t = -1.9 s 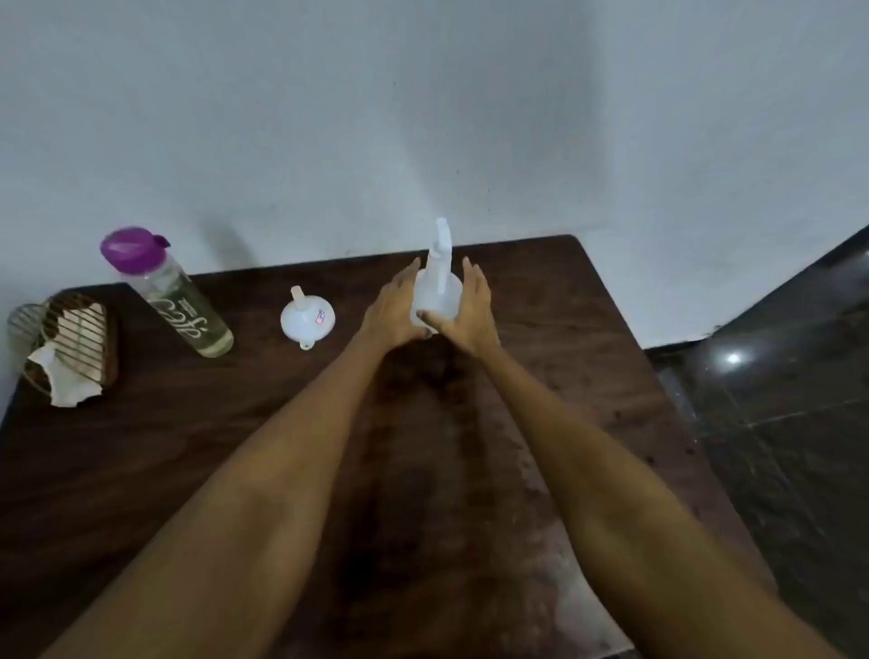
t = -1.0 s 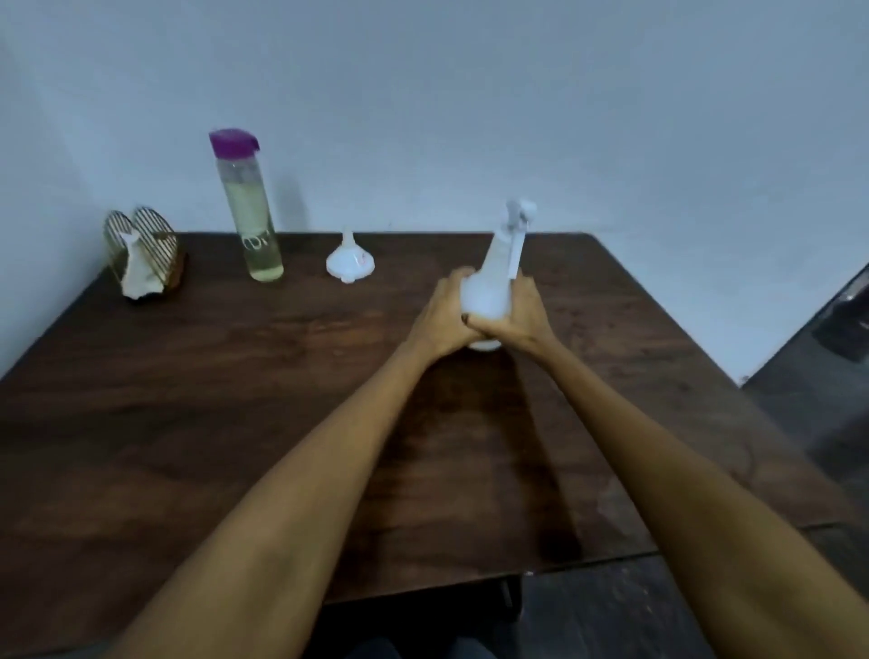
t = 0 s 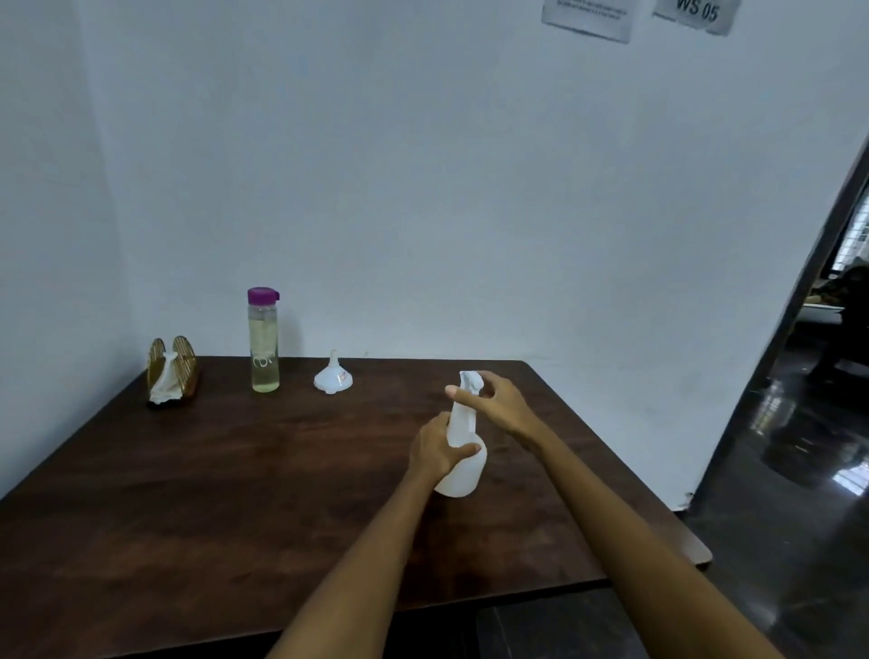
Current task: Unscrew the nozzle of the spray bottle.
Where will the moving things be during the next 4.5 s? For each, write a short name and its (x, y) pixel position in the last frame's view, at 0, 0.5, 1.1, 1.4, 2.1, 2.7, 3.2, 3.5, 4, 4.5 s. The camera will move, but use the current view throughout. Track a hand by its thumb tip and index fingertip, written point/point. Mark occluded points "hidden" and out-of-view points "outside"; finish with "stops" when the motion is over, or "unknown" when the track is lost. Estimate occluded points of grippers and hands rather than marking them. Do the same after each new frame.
white plastic spray bottle: (463, 459) (463, 461) (463, 460) (451, 479) (461, 463) stops
white trigger spray nozzle with tube: (470, 383) (474, 384) (477, 380) (478, 380) (462, 375) (462, 382) (475, 389) (470, 387) (462, 365) (507, 251)
left hand: (481, 441)/(456, 418) (479, 443)/(454, 421) (478, 445)/(454, 420) (457, 429)/(455, 432) (478, 443)/(450, 418) stops
right hand: (448, 390)/(458, 387) (459, 395)/(463, 390) (489, 401)/(505, 402) (450, 407)/(470, 404) (451, 401)/(453, 385) (467, 370)/(449, 381) (463, 378)/(475, 372) (483, 367)/(473, 380) (463, 374)/(481, 376) (518, 268)/(518, 272)

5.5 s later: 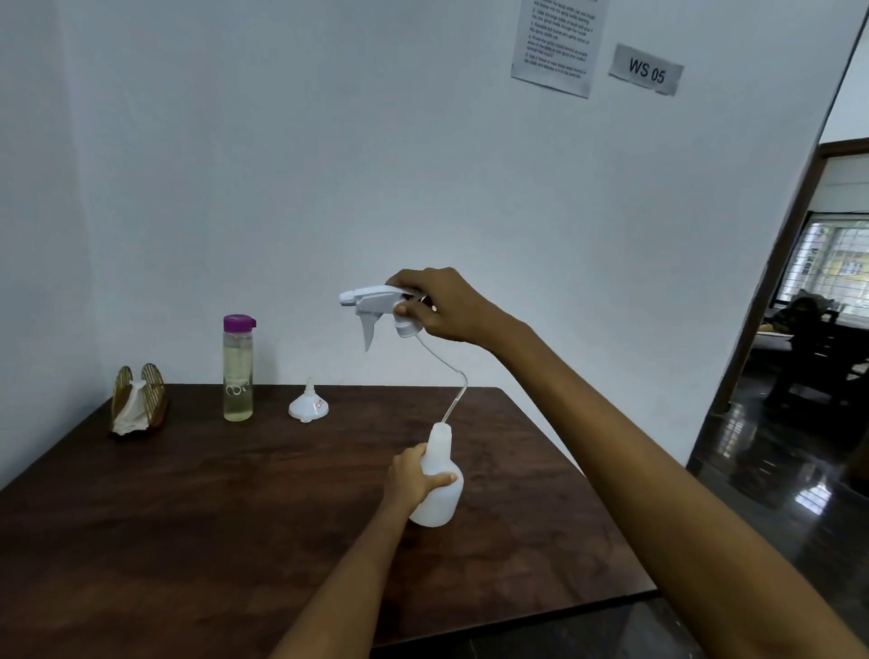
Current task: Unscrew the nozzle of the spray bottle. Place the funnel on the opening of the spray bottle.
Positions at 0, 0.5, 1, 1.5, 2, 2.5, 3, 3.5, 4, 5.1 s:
white trigger spray nozzle with tube: (382, 302) (326, 356) (336, 336) (367, 303) (348, 338) (485, 269) (561, 462) (534, 502) (534, 502) (540, 506)
left hand: (455, 472)/(424, 445) (454, 470)/(423, 443) (455, 470)/(424, 444) (454, 471)/(422, 443) (456, 471)/(424, 444) (454, 471)/(423, 445) (455, 471)/(423, 444) (455, 472)/(424, 446) (455, 473)/(422, 444) (270, 489)/(252, 475)
right hand: (401, 300)/(391, 290) (353, 348)/(340, 338) (358, 331)/(350, 321) (390, 292)/(374, 280) (373, 328)/(358, 317) (503, 280)/(504, 267) (548, 477)/(549, 475) (533, 510)/(538, 515) (526, 512)/(534, 513) (327, 407)/(332, 402)

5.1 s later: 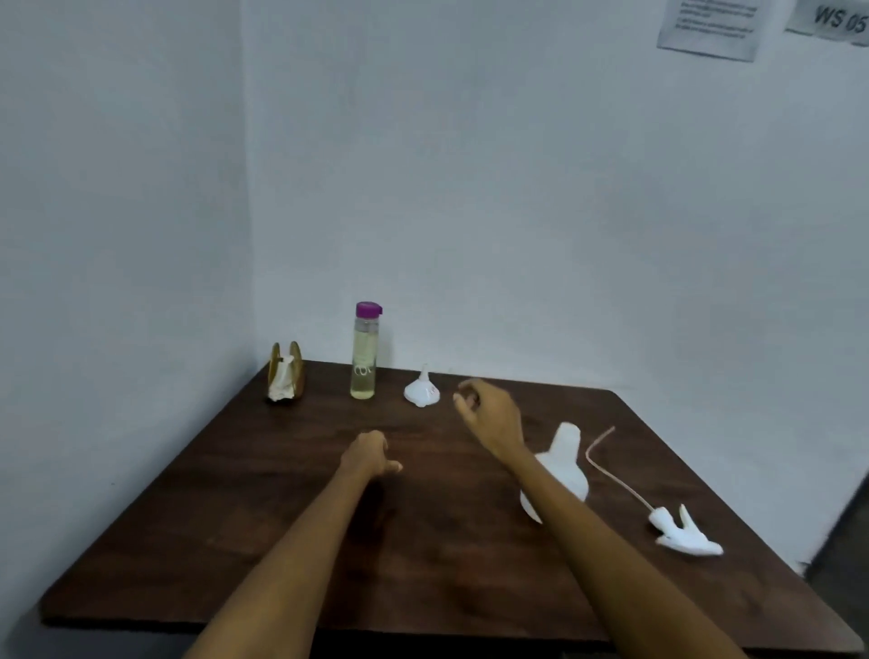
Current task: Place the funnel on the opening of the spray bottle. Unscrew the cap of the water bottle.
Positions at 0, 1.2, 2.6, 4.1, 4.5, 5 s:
white plastic funnel: (421, 391) (418, 384) (587, 385) (570, 406) stops
left hand: (400, 465)/(383, 449) (356, 427)/(331, 412) (560, 375)/(553, 397) (395, 437)/(379, 443) (303, 435)/(266, 438) (293, 443)/(261, 422)
right hand: (457, 395)/(460, 391) (400, 376)/(446, 384) (624, 398)/(616, 380) (468, 366)/(469, 360) (383, 404)/(387, 400) (347, 343)/(369, 340)

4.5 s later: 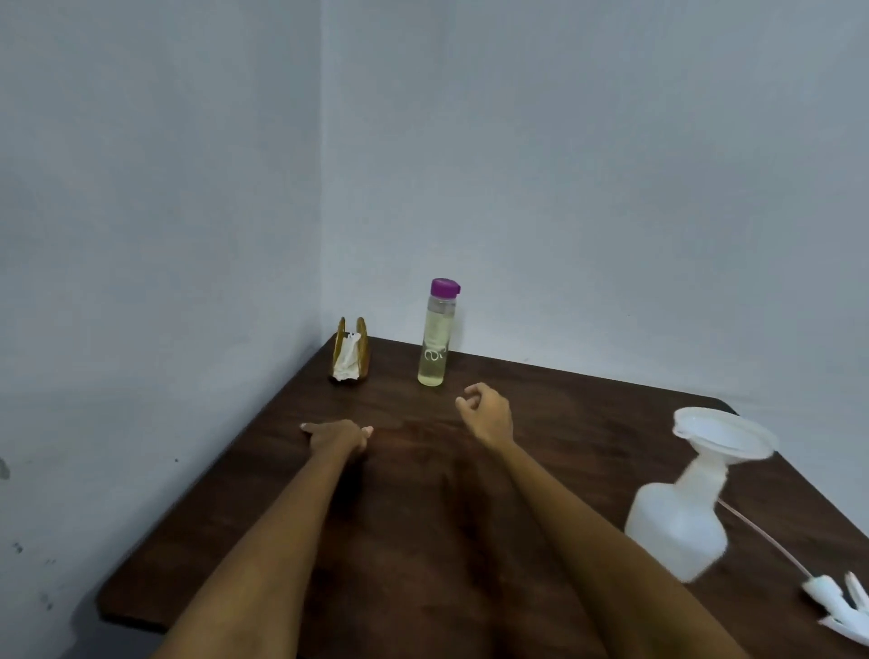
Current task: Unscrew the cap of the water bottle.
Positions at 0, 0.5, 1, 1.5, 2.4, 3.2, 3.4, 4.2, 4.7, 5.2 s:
clear water bottle with white lettering: (436, 342) (434, 342) (460, 398) (489, 468) stops
purple bottle cap: (444, 288) (444, 287) (484, 330) (510, 389) (510, 384) (509, 389) (505, 384) (518, 407) (517, 401) (524, 408)
left hand: (370, 425)/(330, 423) (357, 430)/(324, 402) (388, 422)/(363, 402) (497, 465)/(483, 447) (520, 469)/(484, 448) (521, 473)/(479, 453) stops
right hand: (459, 400)/(463, 394) (419, 324)/(441, 322) (446, 379)/(463, 379) (474, 455)/(497, 422) (489, 385)/(520, 389) (492, 391)/(516, 397) (490, 393)/(502, 386) (498, 395)/(483, 396) (498, 390)/(488, 371) (489, 394)/(526, 385)

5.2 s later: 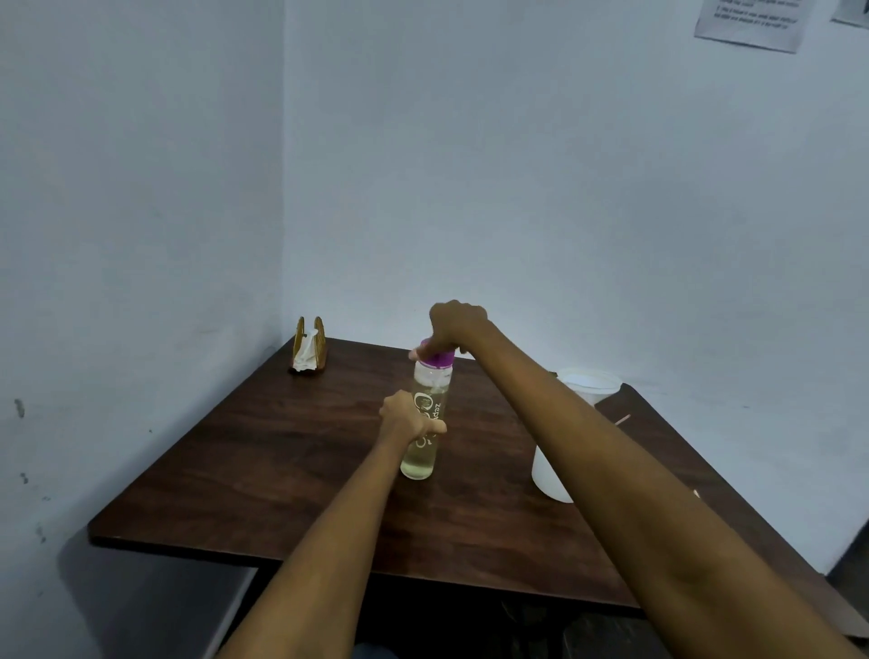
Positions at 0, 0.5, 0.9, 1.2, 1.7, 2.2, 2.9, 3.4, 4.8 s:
purple bottle cap: (437, 356) (432, 351) (432, 349) (431, 349) (431, 348) (435, 349) (523, 353) (644, 391) (650, 515)
right hand: (416, 353)/(442, 345) (434, 355)/(432, 353) (432, 368)/(433, 352) (449, 356)/(420, 350) (419, 361)/(432, 340) (452, 357)/(422, 344) (516, 376)/(522, 336) (614, 399)/(643, 369) (625, 501)/(659, 503)

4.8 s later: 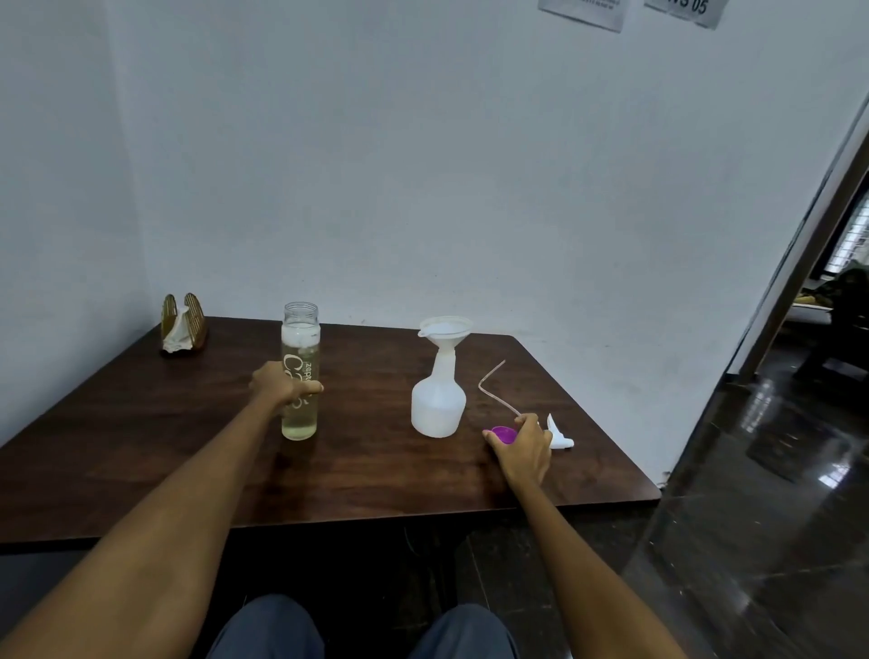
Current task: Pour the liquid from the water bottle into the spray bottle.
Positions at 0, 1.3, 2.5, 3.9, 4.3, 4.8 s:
white plastic spray bottle: (439, 401) (439, 401) (374, 406) stops
white plastic funnel: (445, 330) (445, 330) (445, 330) (383, 331) stops
clear water bottle with white lettering: (300, 374) (500, 365) (441, 337) (447, 325) stops
left hand: (323, 386)/(297, 382) (442, 372)/(415, 354) (371, 391)/(355, 365) (354, 324)/(352, 330) stops
right hand: (487, 429)/(514, 426) (485, 338)/(497, 337) (419, 320)/(426, 314) (418, 335)/(432, 326) stops

